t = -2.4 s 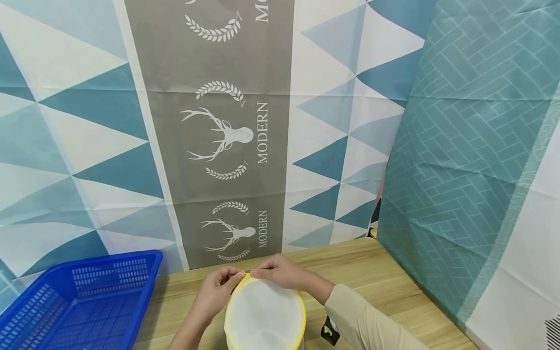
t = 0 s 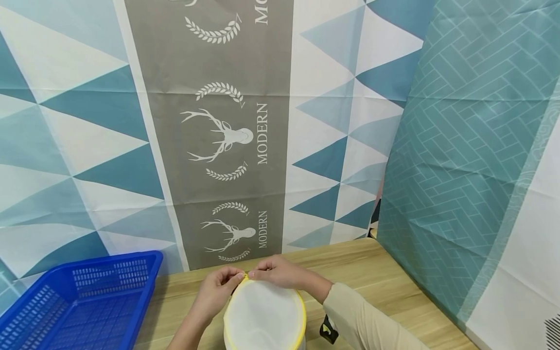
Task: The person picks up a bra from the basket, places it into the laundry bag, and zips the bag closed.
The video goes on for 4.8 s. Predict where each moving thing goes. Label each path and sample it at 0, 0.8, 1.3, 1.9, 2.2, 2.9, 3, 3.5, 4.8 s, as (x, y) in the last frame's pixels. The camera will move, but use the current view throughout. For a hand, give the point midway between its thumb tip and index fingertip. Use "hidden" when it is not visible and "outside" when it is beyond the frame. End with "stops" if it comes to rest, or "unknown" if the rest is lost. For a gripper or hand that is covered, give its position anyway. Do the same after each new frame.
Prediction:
right hand: (244, 282) (245, 283) (250, 282) (248, 280) (247, 283) (251, 282) (251, 282) (253, 281) (255, 277)

